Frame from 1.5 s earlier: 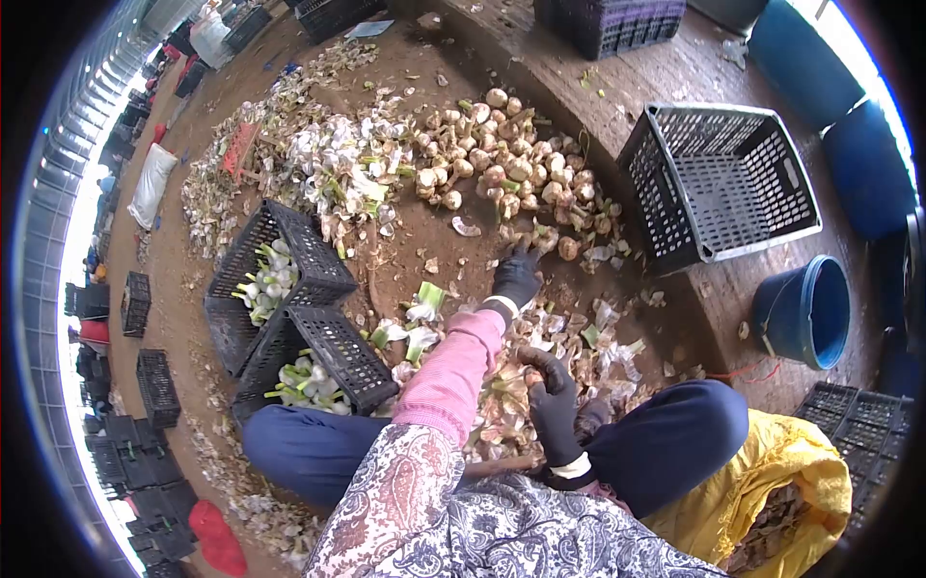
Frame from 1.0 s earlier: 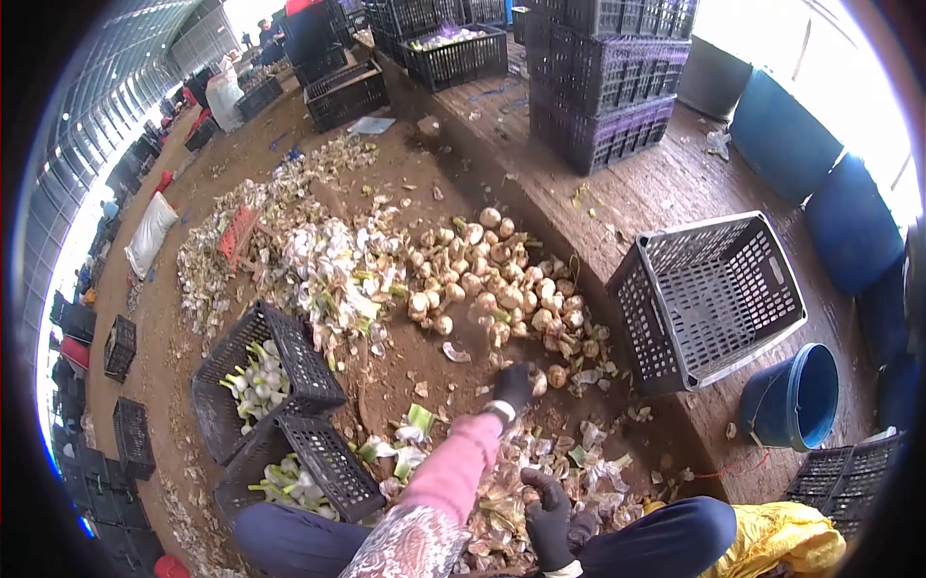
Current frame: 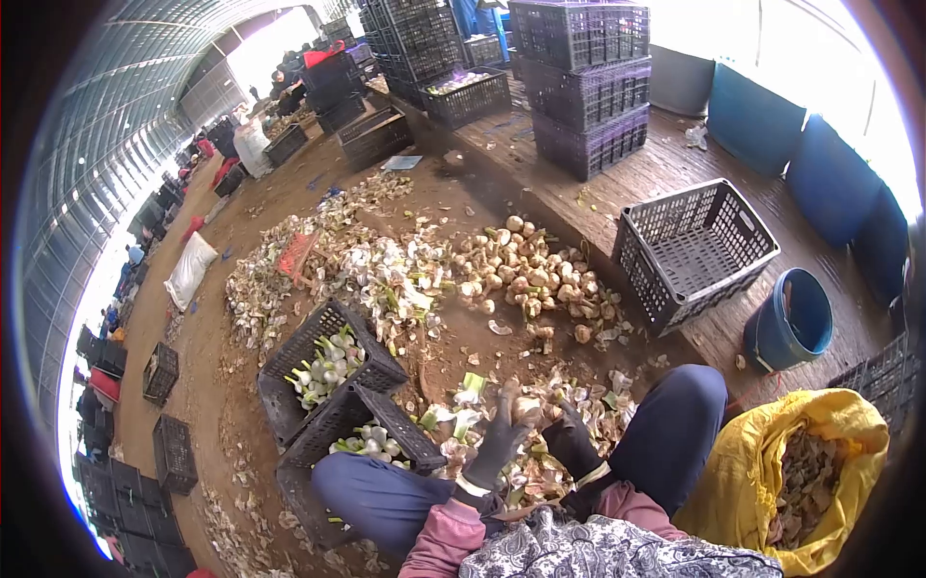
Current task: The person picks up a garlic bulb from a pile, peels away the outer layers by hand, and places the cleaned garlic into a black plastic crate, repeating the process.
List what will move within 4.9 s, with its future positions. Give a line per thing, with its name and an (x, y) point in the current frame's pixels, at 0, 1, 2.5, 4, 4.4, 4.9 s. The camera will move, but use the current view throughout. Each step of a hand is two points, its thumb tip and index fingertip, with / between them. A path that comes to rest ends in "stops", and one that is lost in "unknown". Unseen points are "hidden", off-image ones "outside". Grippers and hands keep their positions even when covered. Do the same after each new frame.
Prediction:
garlic bulb with short stem: (527, 410) (542, 408) (527, 407) (554, 402) (535, 405) (510, 415)
left hand: (532, 414)/(512, 383) (547, 424)/(539, 387) (505, 403)/(526, 397) (515, 410)/(518, 411) (536, 424)/(524, 386) (497, 408)/(502, 398)
right hand: (552, 415)/(544, 402) (556, 415)/(554, 400) (547, 426)/(546, 405) (553, 415)/(554, 388) (545, 436)/(547, 384) (547, 417)/(540, 407)

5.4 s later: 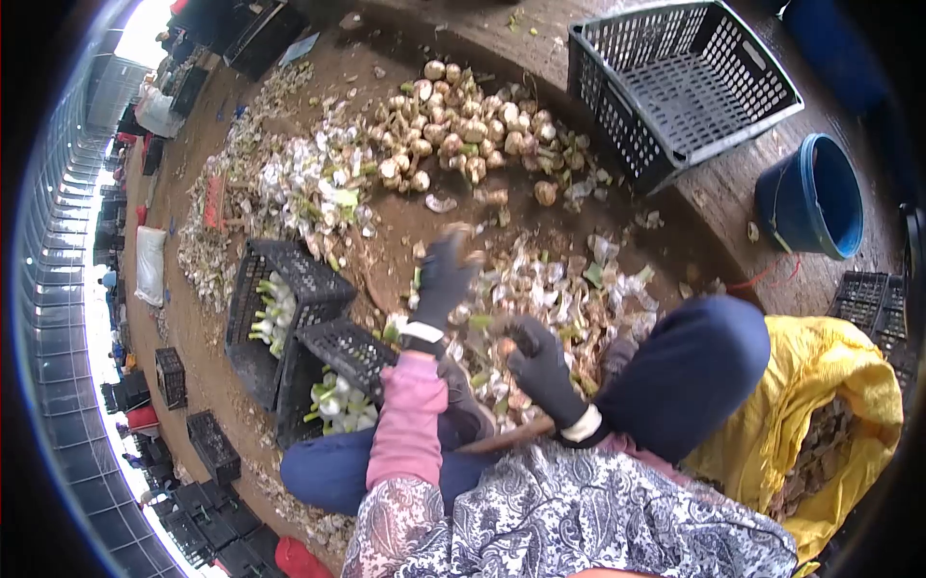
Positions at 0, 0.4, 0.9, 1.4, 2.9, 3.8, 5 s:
small garlic bulb with stem: (496, 197) (499, 238) (503, 319) (467, 369) (475, 365) (487, 351) (478, 353)
left hand: (479, 258)/(469, 230) (507, 217)/(510, 205) (496, 316)/(505, 303) (491, 385)/(458, 343) (451, 371)/(461, 327) (465, 358)/(465, 342) (468, 372)/(462, 334)
right hand: (507, 351)/(498, 330) (525, 337)/(523, 311) (524, 336)/(527, 302) (498, 367)/(491, 348) (483, 393)/(485, 326) (495, 373)/(492, 324) (512, 346)/(504, 330)

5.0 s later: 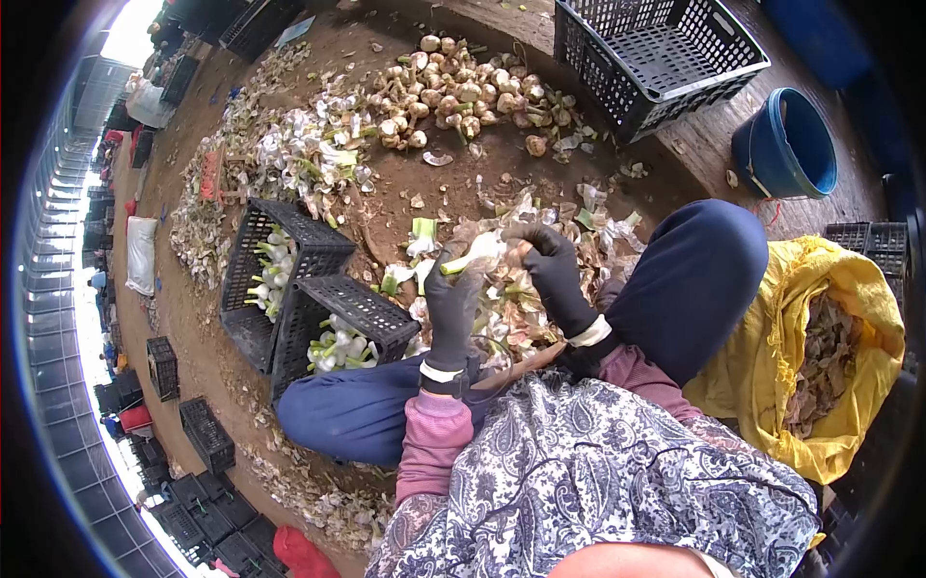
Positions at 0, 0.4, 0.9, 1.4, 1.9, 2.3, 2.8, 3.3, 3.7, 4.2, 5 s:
small garlic bulb with stem: (486, 250) (490, 251) (465, 263) hidden hidden hidden hidden hidden hidden hidden hidden
garlic bulb with long green stem: (535, 144) (535, 144) (535, 144) (535, 144) (543, 161) (501, 211) (481, 250) (483, 258) (492, 255) (482, 255) (462, 293)
left hand: (477, 266)/(470, 234) (483, 268)/(472, 236) (459, 273)/(462, 241) (512, 175)/(498, 144) (549, 165)/(546, 152) (505, 216)/(499, 195) (496, 280)/(458, 229) (487, 284)/(470, 243) (495, 278)/(486, 242) (464, 264)/(483, 245) (423, 288)/(461, 278)
right hand: (517, 247)/(509, 232) (523, 242)/(520, 233) (524, 249)/(515, 240) (547, 224)/(537, 201) (563, 218)/(559, 198) (545, 227)/(542, 209) (507, 268)/(498, 244) (508, 247)/(493, 242) (515, 247)/(502, 242) (511, 255)/(513, 240) (519, 259)/(511, 244)

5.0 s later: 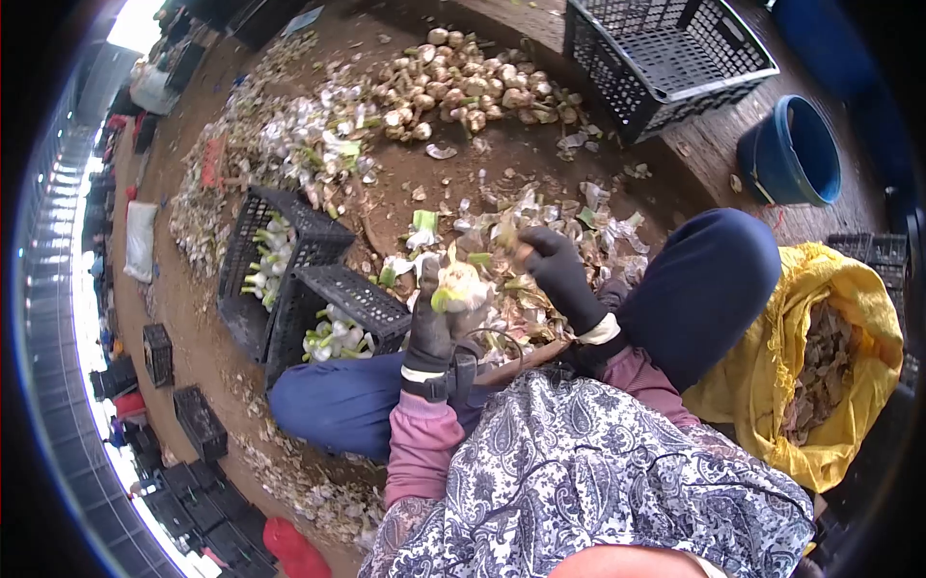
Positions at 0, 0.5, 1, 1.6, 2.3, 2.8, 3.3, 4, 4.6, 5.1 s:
garlic bulb with long green stem: (462, 286) (481, 284) (462, 282) (499, 259) (505, 245) (509, 235) (512, 233) (492, 242) (468, 251) (467, 261)
left hand: (423, 279)/(462, 271) (470, 263)/(486, 250) (416, 263)/(464, 239) (490, 268)/(476, 248) (468, 254)/(473, 240) (492, 256)/(484, 237) (490, 254)/(485, 239) (508, 271)/(476, 226) (453, 255)/(460, 238) (451, 256)/(467, 239)
right hand: (521, 253)/(513, 238) (503, 267)/(495, 254) (522, 271)/(514, 236) (503, 277)/(500, 233) (526, 264)/(505, 245) (514, 258)/(510, 229) (508, 258)/(517, 215) (501, 270)/(496, 234) (488, 275)/(488, 249) (506, 263)/(499, 253)

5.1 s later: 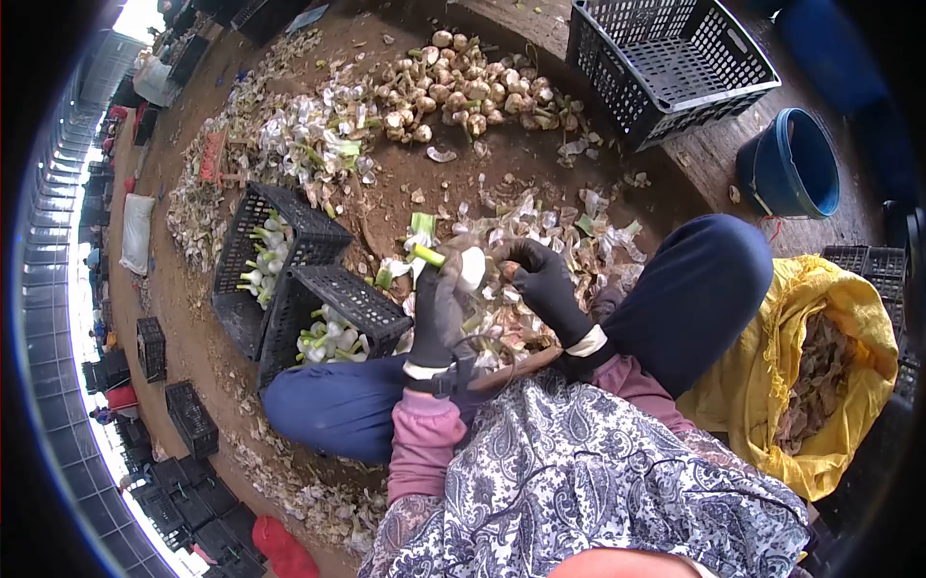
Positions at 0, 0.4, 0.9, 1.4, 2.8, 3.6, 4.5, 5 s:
round garlic bulb with stem: (476, 124) (476, 124) (479, 127) (506, 205) (490, 269) (476, 275) (473, 274) (474, 304)
left hand: (450, 260)/(466, 243) (378, 254)/(354, 232) (495, 142)/(485, 130) (512, 220)/(503, 208) (507, 293)/(471, 253) (473, 297)/(463, 254) (444, 280)/(478, 259) (437, 278)/(489, 279)
right hand: (504, 268)/(498, 259) (511, 257)/(502, 243) (540, 237)/(532, 221) (528, 236)/(537, 196) (514, 262)/(507, 253) (502, 268)/(498, 259) (510, 274)/(510, 262) (530, 254)/(530, 233)

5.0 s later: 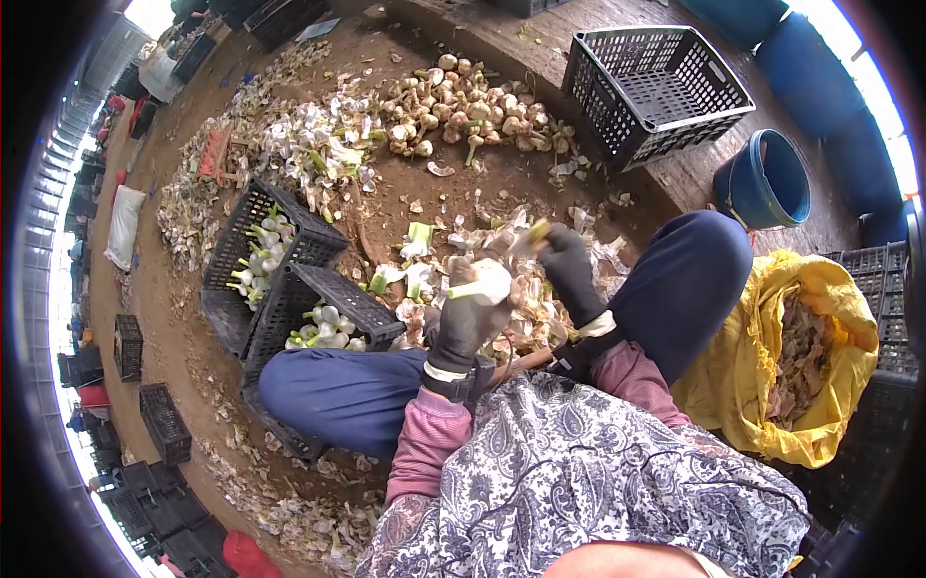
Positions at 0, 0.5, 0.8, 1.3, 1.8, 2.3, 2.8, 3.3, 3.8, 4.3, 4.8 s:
round garlic bulb with stem: (488, 282) (499, 259) (504, 260) (502, 253) (501, 246) (471, 259) hidden hidden hidden hidden hidden
left hand: (455, 256)/(501, 261) (496, 266)/(482, 233) (495, 272)/(486, 254) (478, 263)/(472, 261) (509, 276)/(486, 226) (452, 265)/(460, 248) (424, 276)/(436, 267) (560, 335)/(558, 328) (546, 299)/(548, 293) (547, 270)/(548, 266) (565, 315)/(568, 304)
right hand: (532, 249)/(532, 231) (501, 287)/(500, 239) (506, 284)/(500, 240) (505, 275)/(504, 231) (509, 265)/(511, 220) (521, 248)/(516, 234) (516, 260)/(510, 250) (524, 260)/(522, 237) (504, 209)/(481, 185) (513, 159)/(503, 146) (475, 194)/(455, 175)

